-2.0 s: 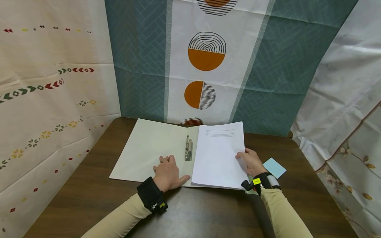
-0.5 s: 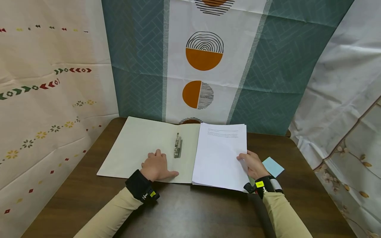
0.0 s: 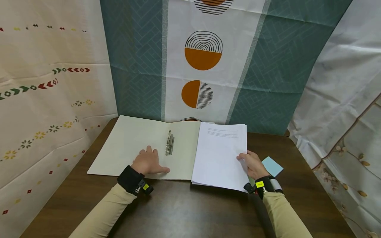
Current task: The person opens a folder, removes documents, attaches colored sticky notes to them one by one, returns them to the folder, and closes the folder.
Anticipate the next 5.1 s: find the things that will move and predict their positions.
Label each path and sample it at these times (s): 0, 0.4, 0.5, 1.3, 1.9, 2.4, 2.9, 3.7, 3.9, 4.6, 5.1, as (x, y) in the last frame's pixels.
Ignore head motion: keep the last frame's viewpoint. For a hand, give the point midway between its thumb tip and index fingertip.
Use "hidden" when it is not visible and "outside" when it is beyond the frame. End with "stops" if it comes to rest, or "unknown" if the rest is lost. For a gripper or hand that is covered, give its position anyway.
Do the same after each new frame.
cream folder with metal clip: (161, 146) (155, 144) (154, 142) (149, 141) stops
stack of white documents: (221, 155) (221, 155) (221, 155) (215, 161) (208, 169) (206, 173) (205, 176) stops
left hand: (159, 164) (153, 162) stops
right hand: (237, 153) (237, 152) (237, 152) (231, 157) (224, 164) (222, 168) (221, 171) (221, 168) (224, 167) (236, 159) (232, 164)

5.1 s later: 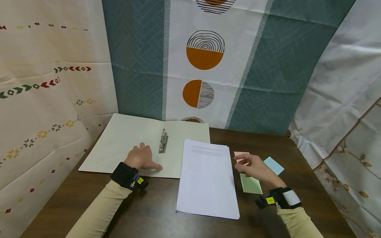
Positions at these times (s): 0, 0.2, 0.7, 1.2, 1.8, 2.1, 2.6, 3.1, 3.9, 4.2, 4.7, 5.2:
thin green sticky note pad: (251, 184) (251, 184) (251, 184) (247, 182) (246, 181) (246, 181) (246, 179) (249, 177) (245, 167) (240, 161) (228, 155) (214, 150)
left hand: (151, 160) (151, 160) (151, 160) (151, 160) (151, 160) (151, 162) (154, 157) (167, 142) (175, 146) (180, 149) (184, 149) (202, 150)
right hand: (233, 164) (235, 169) (242, 180) (245, 184) (245, 184) (245, 184) (245, 181) (245, 179) (241, 165) (234, 160) (221, 155) (208, 152)

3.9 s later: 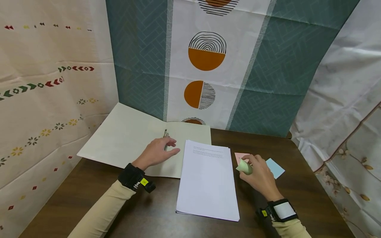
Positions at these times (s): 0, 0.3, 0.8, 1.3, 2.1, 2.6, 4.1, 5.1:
thin green sticky note pad: (244, 167) (238, 161) (226, 156) (213, 153) (205, 150) (204, 157) (201, 161) (200, 151)
left hand: (175, 146) (181, 149) (185, 150) (203, 151) (197, 152) (198, 155) (195, 161) (195, 154)
right hand: (242, 166) (234, 160) (222, 156) (209, 152) (211, 147) (208, 155) (202, 157) (207, 150)

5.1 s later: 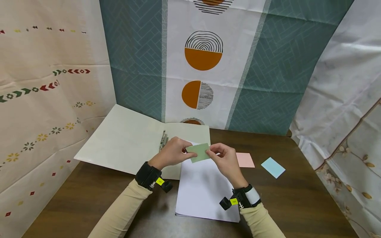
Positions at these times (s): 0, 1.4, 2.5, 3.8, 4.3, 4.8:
thin green sticky note pad: (198, 152) (202, 151) (208, 148) (198, 145) (199, 149) (200, 150)
left hand: (194, 155) (193, 158) (196, 150) (191, 151) (194, 157) (197, 166)
right hand: (205, 151) (209, 150) (215, 146) (212, 145) (202, 150) (198, 155)

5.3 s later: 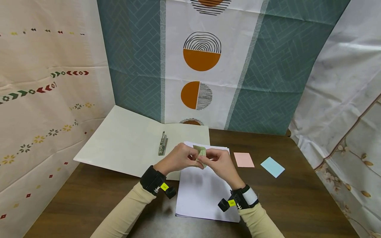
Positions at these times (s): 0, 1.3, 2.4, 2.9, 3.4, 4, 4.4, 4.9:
thin green sticky note pad: (199, 150) (197, 144) (188, 154) (174, 165) (165, 188) (165, 192) (166, 194) (164, 199)
left hand: (196, 167) (189, 150) (175, 153) (160, 160) (152, 181) (151, 197) (156, 198) (173, 161)
right hand: (197, 157) (212, 148) (218, 145) stops

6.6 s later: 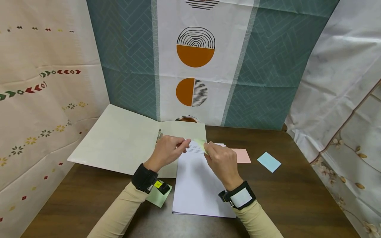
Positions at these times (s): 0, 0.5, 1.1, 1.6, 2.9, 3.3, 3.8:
green sticky note: (200, 145) (197, 148) (195, 147) (199, 153) (201, 184) stops
left hand: (188, 146) (189, 147) (183, 142) (189, 146) (191, 177) stops
right hand: (203, 149) (199, 152) (212, 139) (206, 147) (208, 179) (210, 179) (203, 173)

